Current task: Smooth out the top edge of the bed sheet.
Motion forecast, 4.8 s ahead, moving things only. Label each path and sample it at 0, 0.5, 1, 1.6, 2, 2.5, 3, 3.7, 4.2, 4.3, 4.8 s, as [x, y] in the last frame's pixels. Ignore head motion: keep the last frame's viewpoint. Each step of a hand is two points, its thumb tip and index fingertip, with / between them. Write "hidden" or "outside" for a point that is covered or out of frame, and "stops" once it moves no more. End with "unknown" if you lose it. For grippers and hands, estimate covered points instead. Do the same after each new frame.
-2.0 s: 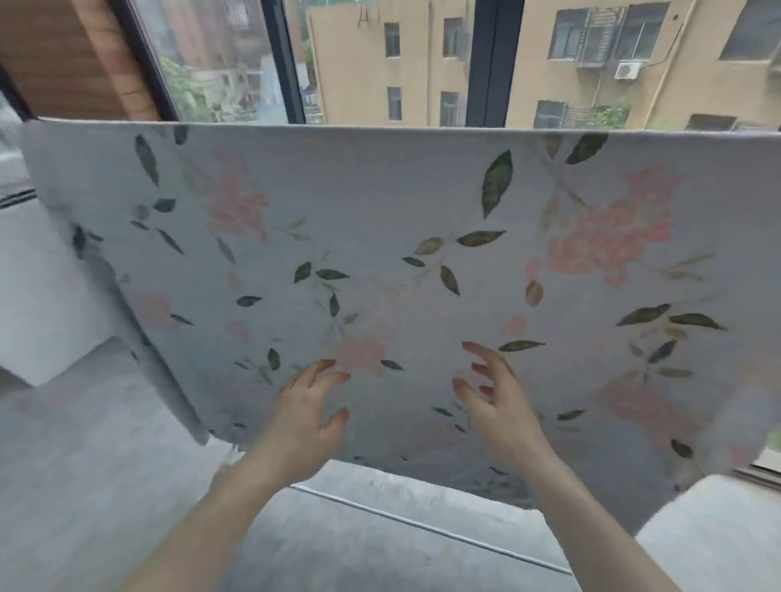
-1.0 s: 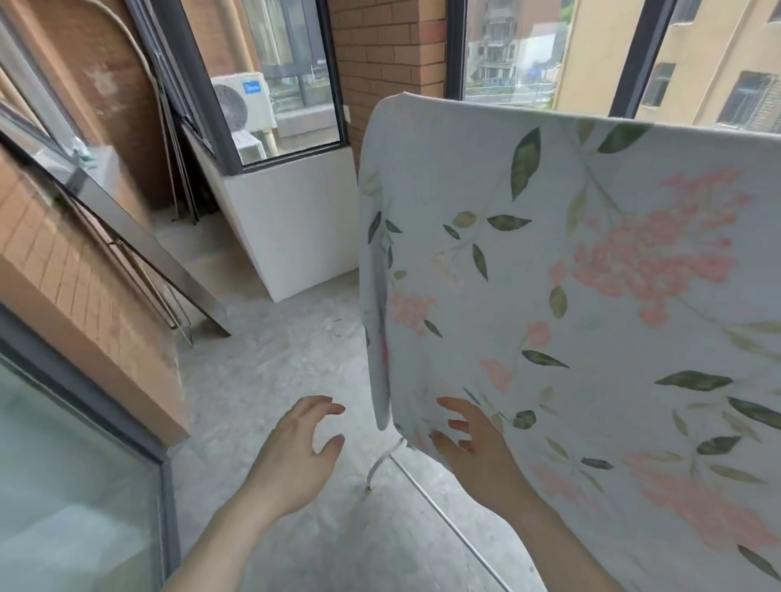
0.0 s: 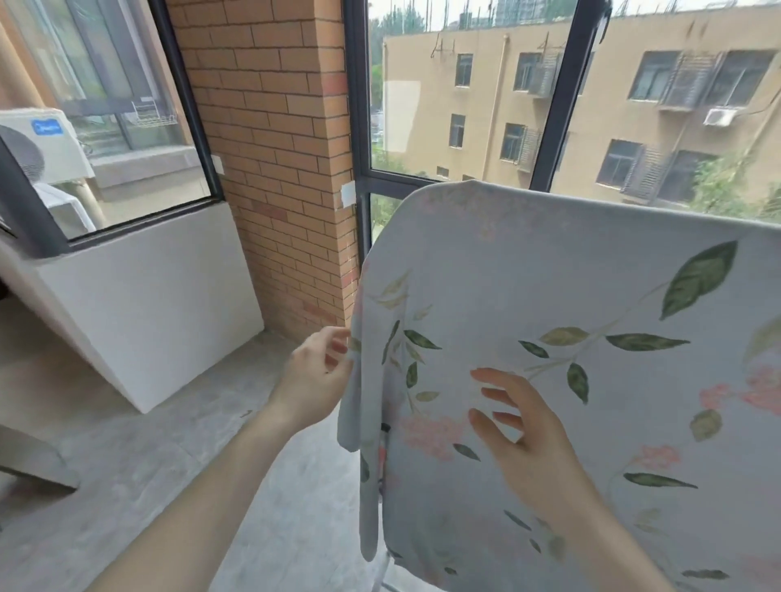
floral bed sheet: [586, 378] [590, 363] [572, 397] [593, 422] [619, 429] [639, 448] [639, 445] [627, 444] [629, 443] [628, 439] [619, 431]
left hand: [354, 352]/[353, 334] [364, 275]/[369, 271] [356, 261]/[359, 265] [410, 247]/[416, 254] [370, 294]/[384, 292] [397, 251]/[400, 257] [384, 252]/[396, 253] [401, 267]/[408, 268] [406, 239]/[411, 246] [412, 218]/[418, 222] [399, 235]/[406, 236]
right hand: [474, 411]/[472, 379] [449, 270]/[445, 234] [418, 195]/[435, 177] [447, 173]/[454, 213] [452, 163]/[432, 193] [467, 158]/[462, 194] [475, 171]/[486, 191] [400, 184]/[415, 200] [409, 187]/[410, 192] [404, 186]/[411, 191] [407, 184]/[413, 197]

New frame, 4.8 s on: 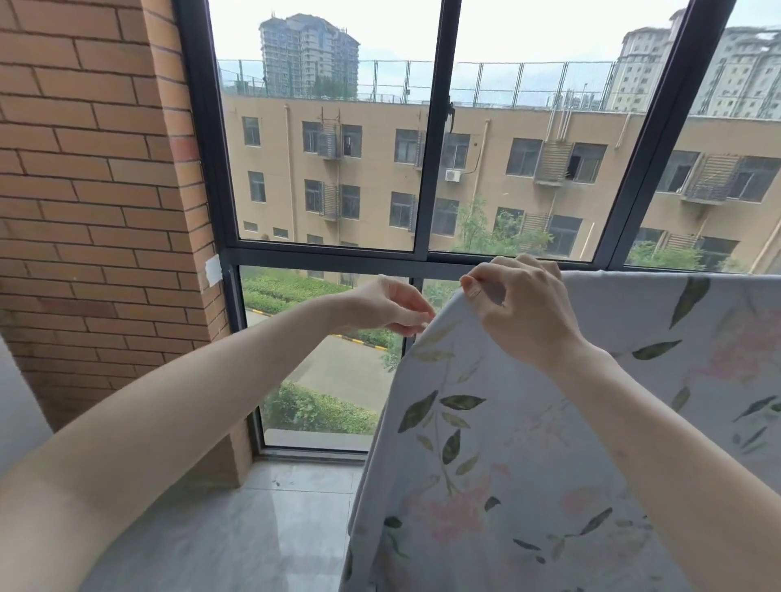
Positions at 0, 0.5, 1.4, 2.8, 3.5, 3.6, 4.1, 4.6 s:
floral bed sheet: [561, 433] [542, 454] [542, 425] [538, 423] [569, 401] [567, 400] [595, 403] [521, 384]
left hand: [424, 322]/[430, 321] [372, 424]/[386, 413] [383, 358]/[385, 358] [387, 462]/[389, 440] [391, 511]/[383, 517] [391, 507]/[384, 514] [399, 540]/[370, 521] outside
right hand: [467, 274]/[462, 284] [457, 305]/[458, 283] [416, 499]/[435, 470] [401, 524]/[403, 510] outside/[459, 590] outside outside outside

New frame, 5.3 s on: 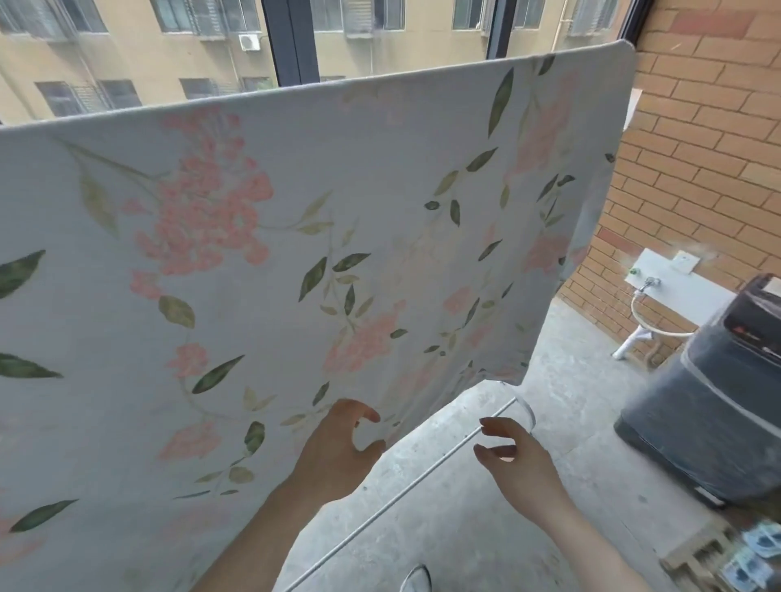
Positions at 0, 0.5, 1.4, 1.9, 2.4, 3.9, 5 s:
floral bed sheet: [305, 281] [305, 281] [305, 281] [305, 281] [621, 126] [626, 103] [649, 114]
left hand: [383, 438]/[382, 421] [495, 323]/[494, 311] [622, 181]/[617, 165] [641, 77]/[640, 40] [621, 67]/[613, 53] [587, 45]/[556, 69] [613, 57]/[608, 62]
right hand: [477, 446]/[479, 422] [576, 334]/[580, 315] [652, 207]/[649, 195] [637, 112]/[633, 102] [638, 85]/[628, 91] [643, 48]/[637, 61] [692, 58]/[672, 77]

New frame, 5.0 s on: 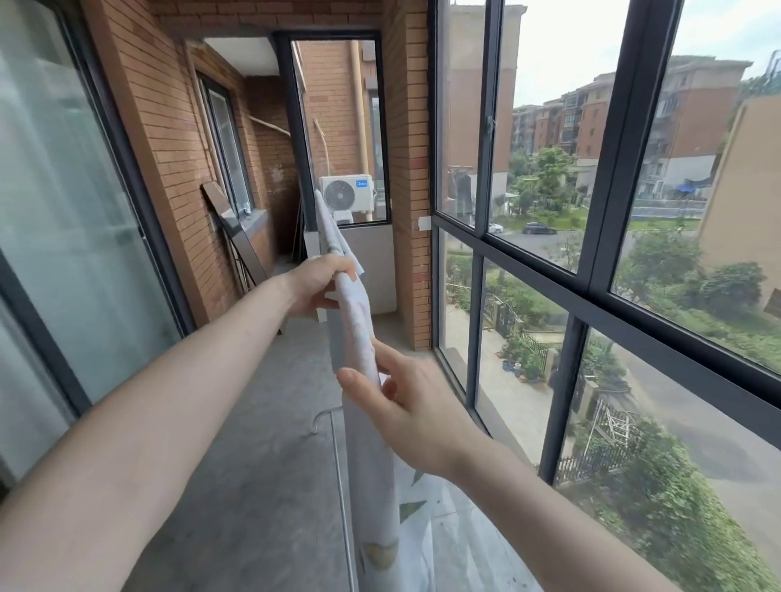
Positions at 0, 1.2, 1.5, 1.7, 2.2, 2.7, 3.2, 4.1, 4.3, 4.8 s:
floral bed sheet: [360, 415] [390, 467] [381, 473] [385, 470] [407, 480] [406, 458] [407, 417] [530, 384] stops
left hand: [359, 281]/[357, 282] [430, 385]/[398, 388] [404, 382]/[383, 387] [414, 383]/[396, 385] [417, 390]/[392, 388] [439, 411]/[408, 391] [352, 323]/[371, 289] [197, 352]/[211, 336] [175, 343]/[190, 330] [192, 320]/[205, 310]
right hand: [345, 368]/[364, 392] [490, 455]/[496, 481] [520, 555]/[529, 536] outside/[433, 580] outside [470, 572]/[464, 557] [369, 402]/[389, 362] [253, 375]/[251, 349] [236, 362]/[242, 341] [253, 349]/[259, 333]

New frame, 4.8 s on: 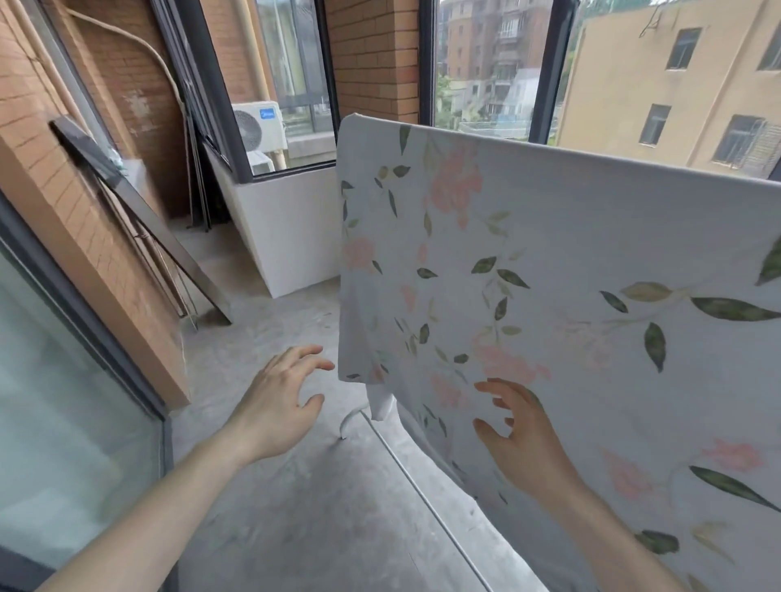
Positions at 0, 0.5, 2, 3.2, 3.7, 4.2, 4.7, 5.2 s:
floral bed sheet: [561, 330] [561, 330] [425, 340] [446, 368] [446, 368] [446, 368] [611, 533] [592, 506]
left hand: [319, 393]/[333, 367] [341, 332]/[349, 320] [365, 374]/[362, 379] [383, 418]/[377, 422] [472, 505]/[465, 505] [523, 563]/[509, 560] [525, 571]/[522, 575] [506, 584]/[492, 576]
right hand: [479, 422]/[475, 389] [418, 366]/[420, 349] [420, 399]/[421, 409] [415, 453]/[417, 461] [512, 564]/[521, 583] outside outside outside

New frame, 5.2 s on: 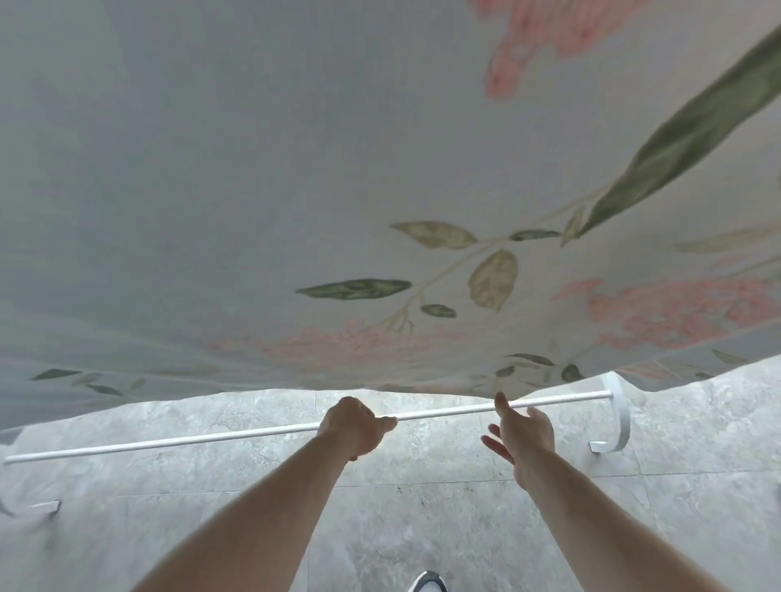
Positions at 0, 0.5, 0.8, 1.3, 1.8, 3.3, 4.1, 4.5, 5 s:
left hand: [394, 418]/[373, 430] outside/[95, 580] unknown
right hand: [495, 397]/[521, 405] outside/[333, 516] unknown

